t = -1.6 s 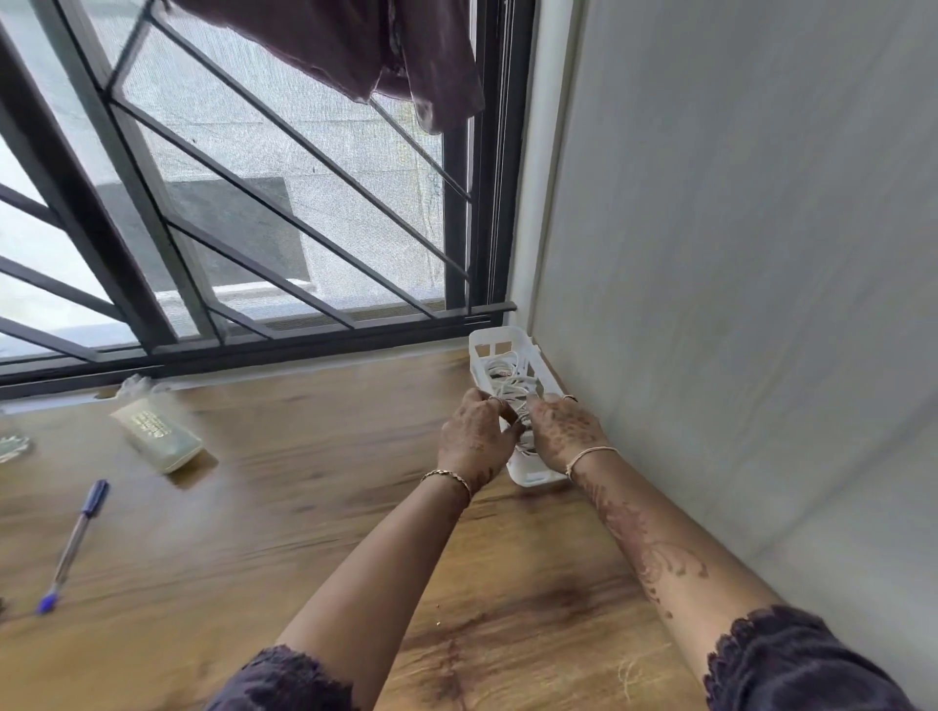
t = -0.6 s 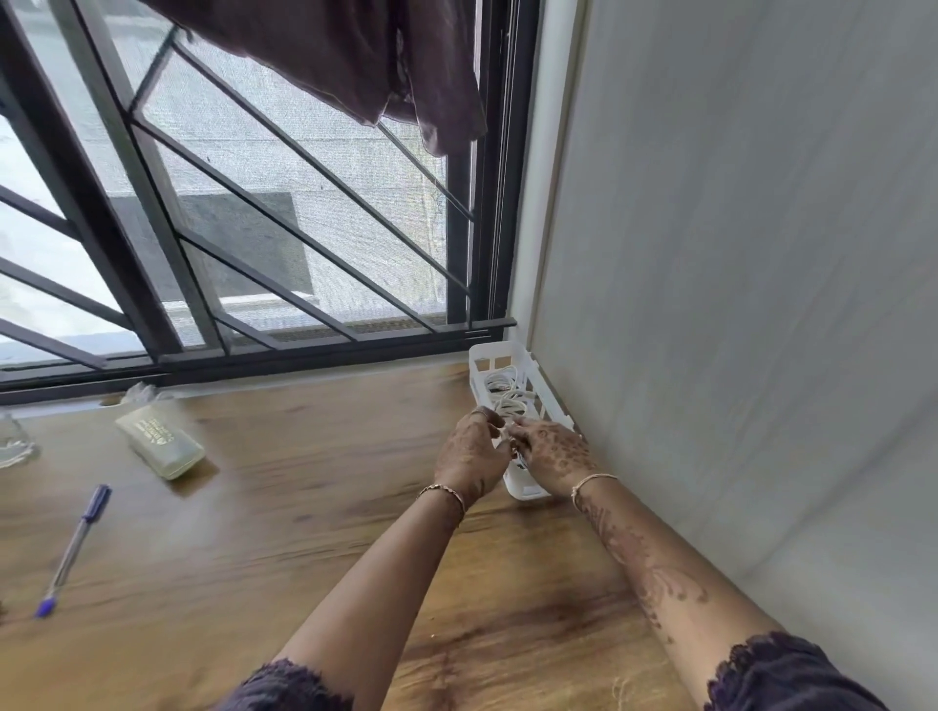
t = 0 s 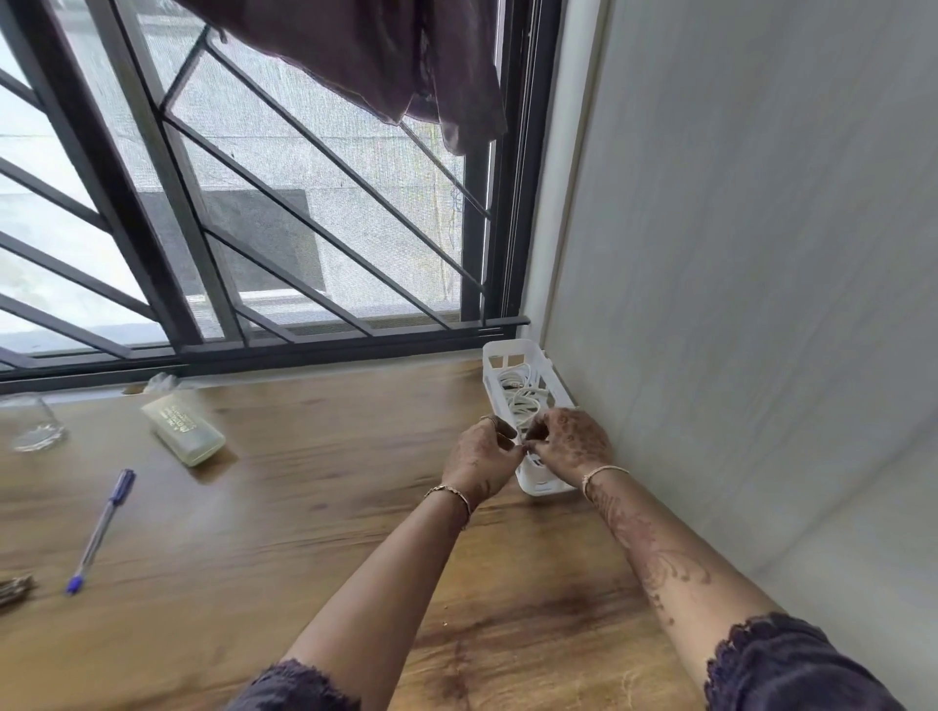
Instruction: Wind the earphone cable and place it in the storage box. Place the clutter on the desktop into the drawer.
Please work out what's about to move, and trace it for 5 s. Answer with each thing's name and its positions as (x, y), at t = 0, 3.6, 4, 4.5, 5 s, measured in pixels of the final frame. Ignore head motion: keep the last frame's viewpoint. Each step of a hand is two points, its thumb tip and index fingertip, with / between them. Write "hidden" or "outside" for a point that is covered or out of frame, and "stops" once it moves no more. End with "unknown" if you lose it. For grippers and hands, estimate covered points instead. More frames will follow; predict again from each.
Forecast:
white earphone cable: (525, 437) (558, 419) stops
left hand: (526, 443)/(514, 435) outside outside outside outside
right hand: (525, 439)/(526, 431) outside outside outside outside

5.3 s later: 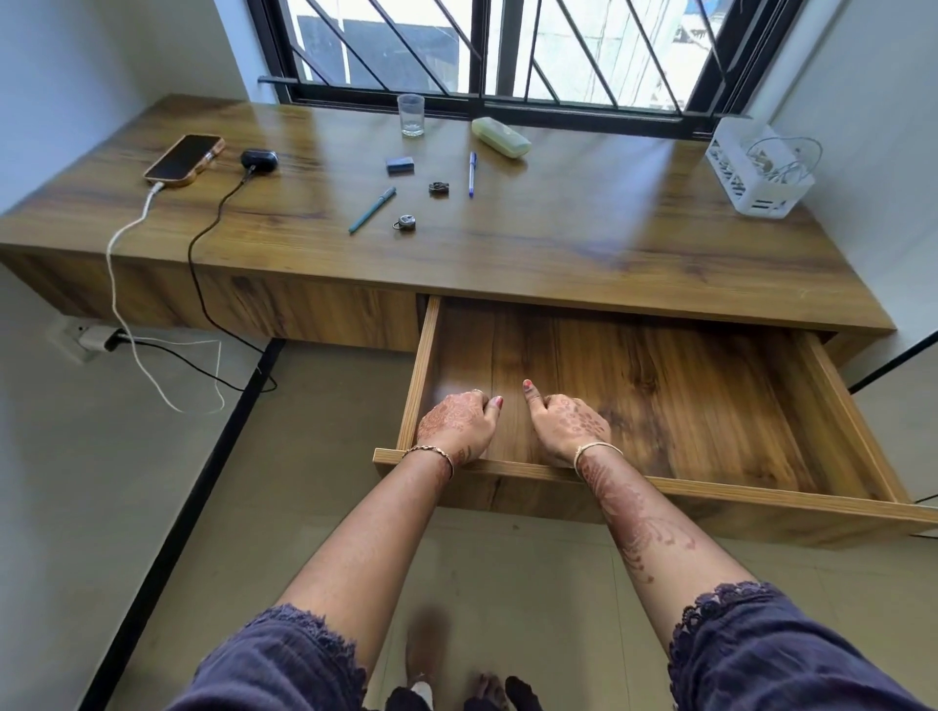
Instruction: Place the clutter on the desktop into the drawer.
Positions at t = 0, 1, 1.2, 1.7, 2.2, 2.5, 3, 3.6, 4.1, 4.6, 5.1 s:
teal pen: (372, 210) (372, 210) (372, 210) (390, 200) (400, 214) (453, 288) (469, 376) (466, 421) (467, 413) stops
blue-capped ballpoint pen: (472, 174) (472, 174) (472, 174) (467, 175) (466, 195) (500, 253) (501, 388) (489, 417) (487, 401) stops
left hand: (501, 394)/(491, 408) (371, 216)/(372, 212) (374, 207)/(364, 198) (383, 191)/(380, 191) (397, 188)/(398, 194) (451, 257)/(449, 259) (469, 361)/(468, 343) (476, 403)/(460, 365) (459, 384)/(457, 349) (441, 320)/(440, 308) (396, 232)/(390, 219)
right hand: (528, 379)/(544, 408) (427, 218)/(439, 207) (443, 204)/(457, 193) (465, 180)/(467, 184) (458, 220)/(461, 214) (478, 281)/(480, 276) (488, 419)/(499, 411) (471, 414)/(491, 415) (475, 418)/(497, 424) (491, 342)/(497, 350) (448, 222)/(450, 214)

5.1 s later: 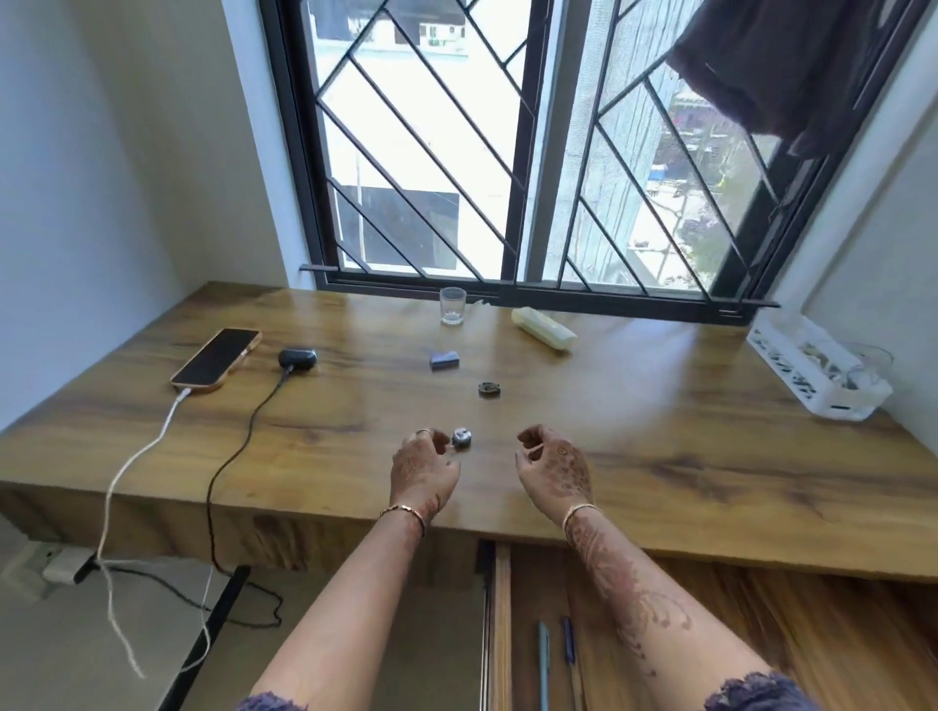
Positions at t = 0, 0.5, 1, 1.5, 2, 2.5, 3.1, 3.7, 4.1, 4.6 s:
round silver keychain trinket: (460, 438) (461, 429) (479, 442) (591, 566) (602, 647) (609, 662) (618, 670) stops
small dark metal trinket: (490, 388) (491, 387) (522, 424) (629, 563) (649, 648) (644, 658) (654, 666) stops
small blue and white eraser: (444, 359) (444, 359) (444, 359) (444, 359) (444, 359) (444, 359) (444, 359) (444, 359) (445, 360) (463, 358)
left hand: (457, 458)/(449, 439) (475, 435)/(466, 418) (493, 452)/(479, 428) (606, 589)/(595, 548) (610, 660)/(597, 623) (615, 673)/(605, 635) (609, 551)/(604, 524) (458, 389)/(448, 365) (446, 364)/(436, 347) (471, 367)/(461, 353)
right hand: (519, 449)/(519, 438) (488, 387)/(500, 368) (517, 432)/(518, 417) (629, 586)/(622, 550) (650, 659)/(647, 625) (646, 668)/(641, 623) (622, 569)/(638, 519) (527, 388)/(540, 359) (527, 350)/(552, 316) (550, 345)/(573, 336)

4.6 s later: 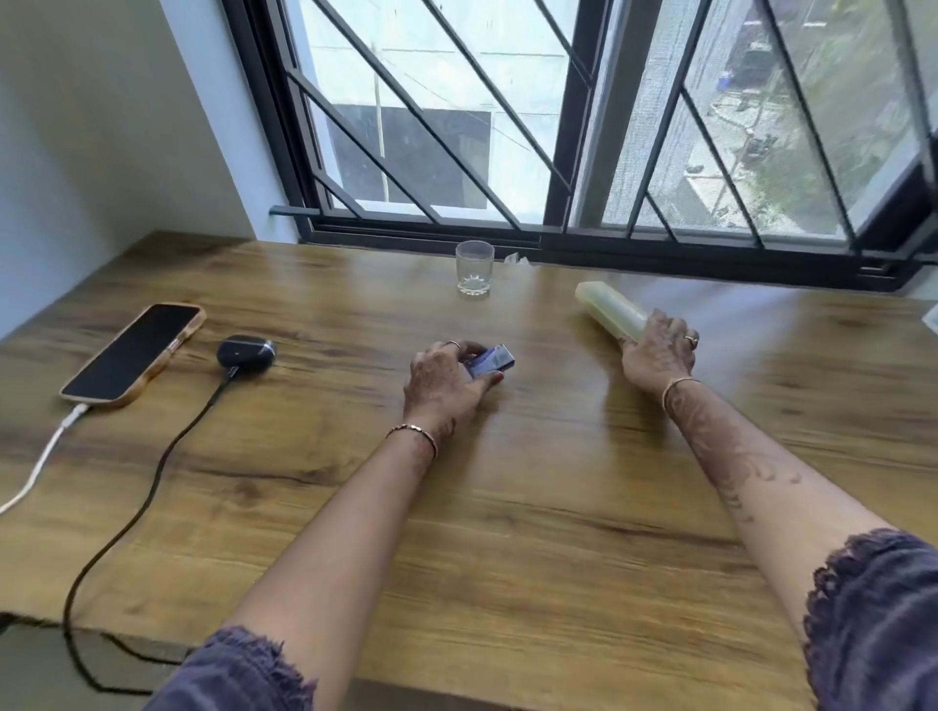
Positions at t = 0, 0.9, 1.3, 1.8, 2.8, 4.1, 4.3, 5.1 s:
small blue and white eraser: (490, 362) outside outside outside outside stops
pale yellow plastic case: (619, 315) outside outside outside outside stops
small clear glass: (473, 268) (473, 268) (473, 268) (473, 268) (473, 268) (476, 264) (476, 270) (733, 541)
left hand: (501, 376)/(487, 351) outside outside outside outside (489, 282)/(462, 265) (490, 285)/(466, 267) (805, 615)/(689, 506)
right hand: (623, 335)/(658, 319) outside outside outside outside (477, 283)/(500, 251) (480, 288)/(495, 257) (690, 594)/(757, 503)

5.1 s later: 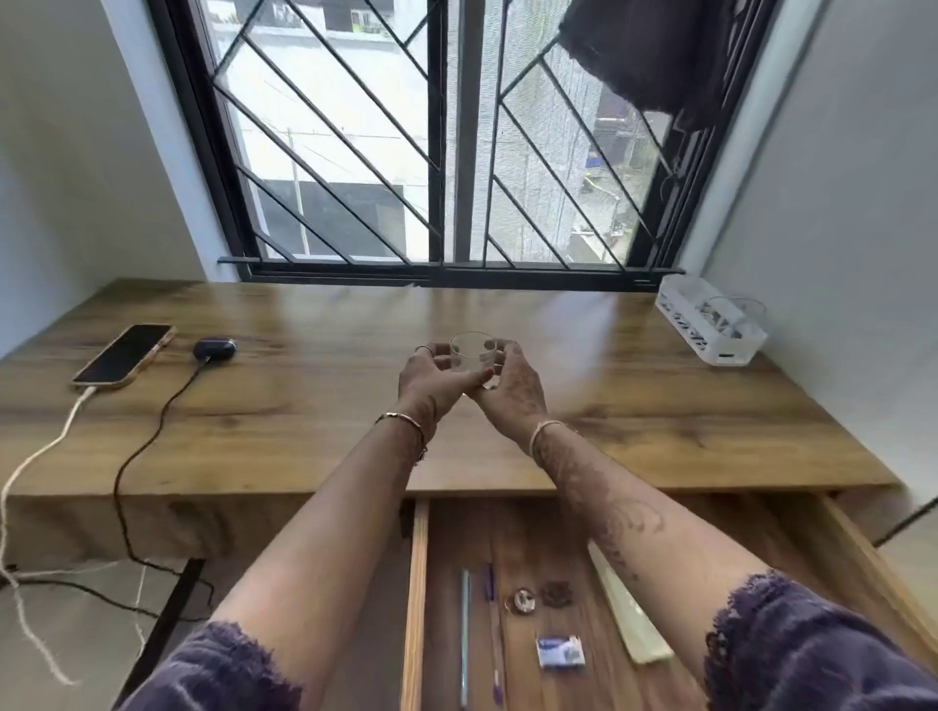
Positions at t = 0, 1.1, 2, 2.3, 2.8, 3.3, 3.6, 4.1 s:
wooden drawer: (660, 608) (660, 608) (660, 608) (660, 608) (682, 671) (668, 631) (648, 582) (620, 528)
small clear glass: (472, 359) (585, 550) (564, 534) (569, 549) (569, 549) (569, 549) hidden hidden
left hand: (496, 379)/(462, 357) (602, 575)/(566, 533) (567, 550)/(530, 519) (598, 601)/(584, 588) outside outside/(640, 689) (605, 624)/(603, 595) (561, 502)/(573, 454)
right hand: (458, 385)/(491, 353) (602, 589)/(592, 538) (597, 570)/(603, 526) (635, 623)/(645, 567) outside (694, 650)/(780, 666) (662, 578)/(725, 576) (634, 469)/(687, 518)

